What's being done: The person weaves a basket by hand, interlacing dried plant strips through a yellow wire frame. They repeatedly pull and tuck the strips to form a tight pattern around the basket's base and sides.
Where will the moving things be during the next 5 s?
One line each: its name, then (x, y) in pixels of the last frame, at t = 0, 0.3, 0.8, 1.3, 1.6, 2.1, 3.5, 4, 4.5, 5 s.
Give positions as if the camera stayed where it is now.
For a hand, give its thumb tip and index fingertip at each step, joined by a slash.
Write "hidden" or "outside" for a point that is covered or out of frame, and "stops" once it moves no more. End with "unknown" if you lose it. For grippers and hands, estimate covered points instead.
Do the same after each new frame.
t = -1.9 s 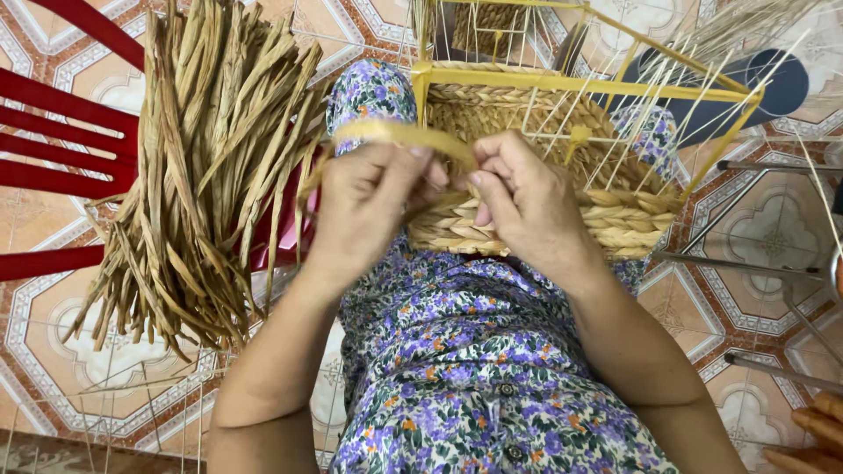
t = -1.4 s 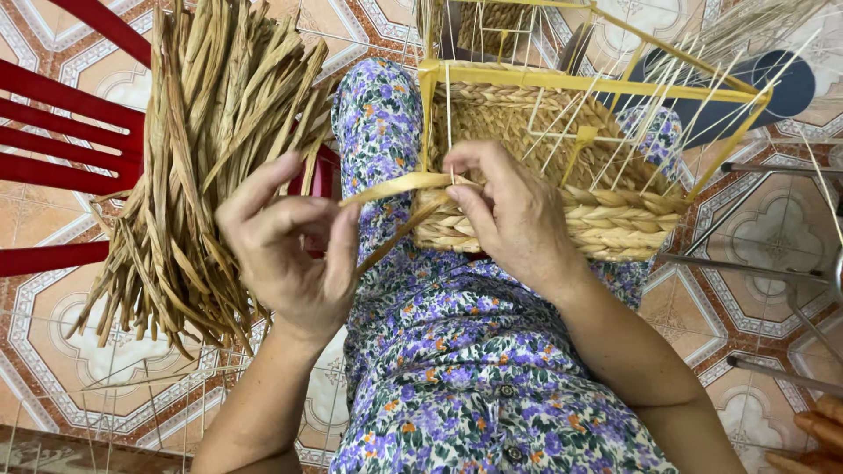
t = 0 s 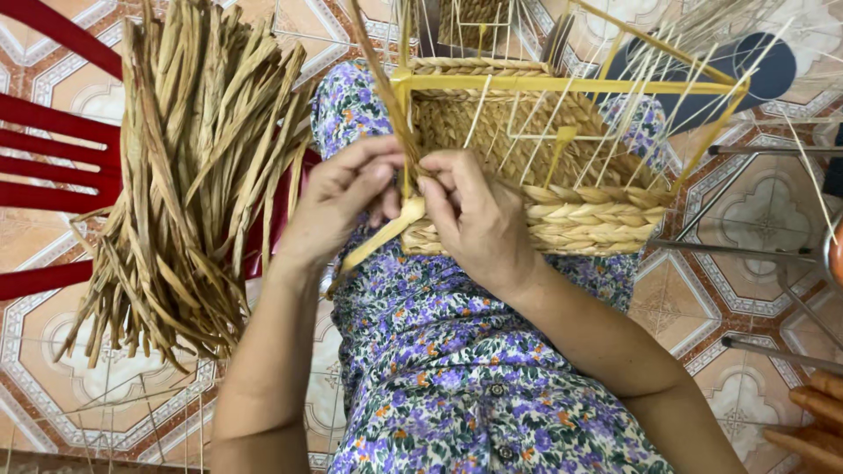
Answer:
woven basket with yellow wire frame: (543, 155) (546, 155) (539, 148) (543, 155) (556, 152) (570, 151) (507, 137) (506, 135) (500, 135) (510, 131)
pale flat dried plant strip: (375, 241) (384, 238) (376, 244) (412, 197) (477, 215) (585, 245) (592, 215) (658, 213) (591, 177) (616, 181)
thin brown dried plant strip: (385, 86) (435, 103) (322, 178) (368, 167) (380, 167) (492, 233) hidden hidden (668, 174) (642, 141)
left hand: (388, 165)/(407, 144) (387, 151)/(404, 144) (298, 178)/(326, 176) (408, 178)/(408, 169) (402, 175)/(402, 172) (351, 69)/(324, 38) (628, 175)/(646, 177) (705, 194)/(705, 181) (559, 178)/(569, 149) (605, 291)/(623, 168)
right hand: (425, 178)/(433, 163) (420, 181)/(414, 173) (434, 176)/(419, 143) (434, 183)/(420, 142) (413, 186)/(427, 162) (772, 185)/(802, 154) (664, 182)/(671, 175) (689, 172)/(682, 167) (676, 173)/(670, 174) (695, 166)/(701, 149)

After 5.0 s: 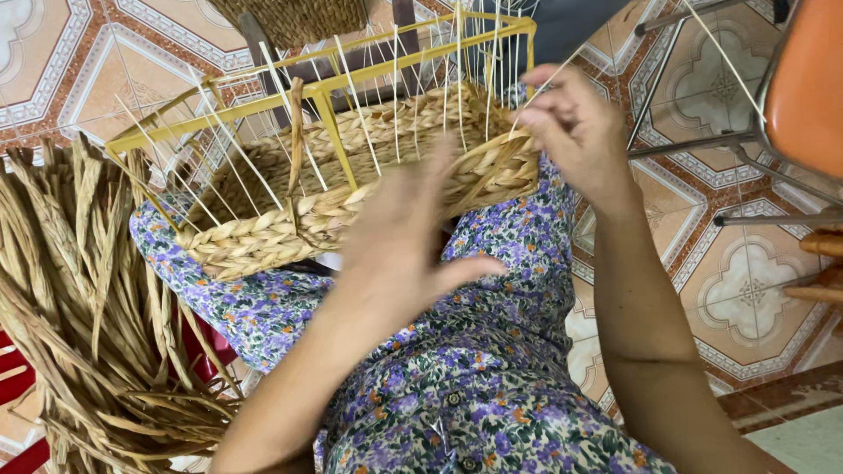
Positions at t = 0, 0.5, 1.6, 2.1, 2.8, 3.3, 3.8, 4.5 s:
woven basket with yellow wire frame: (342, 155) (341, 155) (349, 154) (349, 156) (344, 155) (358, 149) (340, 158) (360, 177)
pale flat dried plant strip: (468, 154) (297, 172) (463, 177) (464, 170) (438, 194) (417, 185) (234, 297) (283, 293)
thin brown dried plant strip: (475, 103) (431, 83) hidden hidden (396, 172) (418, 176) (420, 151) (430, 170)
left hand: (479, 279)/(430, 162) (473, 146)/(463, 135) (438, 201)/(447, 164) (455, 158)/(462, 124) (397, 208)/(331, 141) (401, 236)/(354, 173) (410, 176)/(389, 156) (422, 182)/(411, 170)
right hand: (530, 107)/(527, 89) (495, 127)/(491, 126) (507, 141)/(494, 127) (493, 138)/(482, 132) (473, 150)/(456, 149) (475, 135)/(478, 128) (451, 148)/(451, 146) (458, 167)/(448, 159)

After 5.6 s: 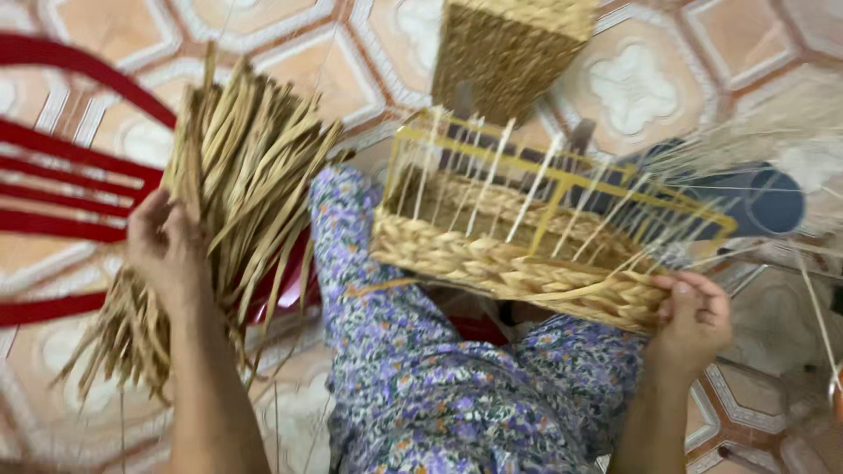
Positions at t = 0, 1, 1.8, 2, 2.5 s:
woven basket with yellow wire frame: (533, 230) (541, 220) (567, 249) (543, 247) (544, 240)
pale flat dried plant strip: (395, 283) (403, 269) (441, 298) (415, 293) (432, 285)
long dried plant strip: (184, 178) (167, 133) (556, 309) (520, 279) (454, 242)
left hand: (175, 203)/(164, 187) (161, 160)/(172, 162) (433, 294)/(450, 272) (393, 260)/(410, 238) (471, 255)/(493, 231)
right hand: (681, 281)/(679, 279) (689, 273)/(688, 269) (730, 361)/(708, 331) (689, 325)/(683, 312) (598, 292)/(599, 284)

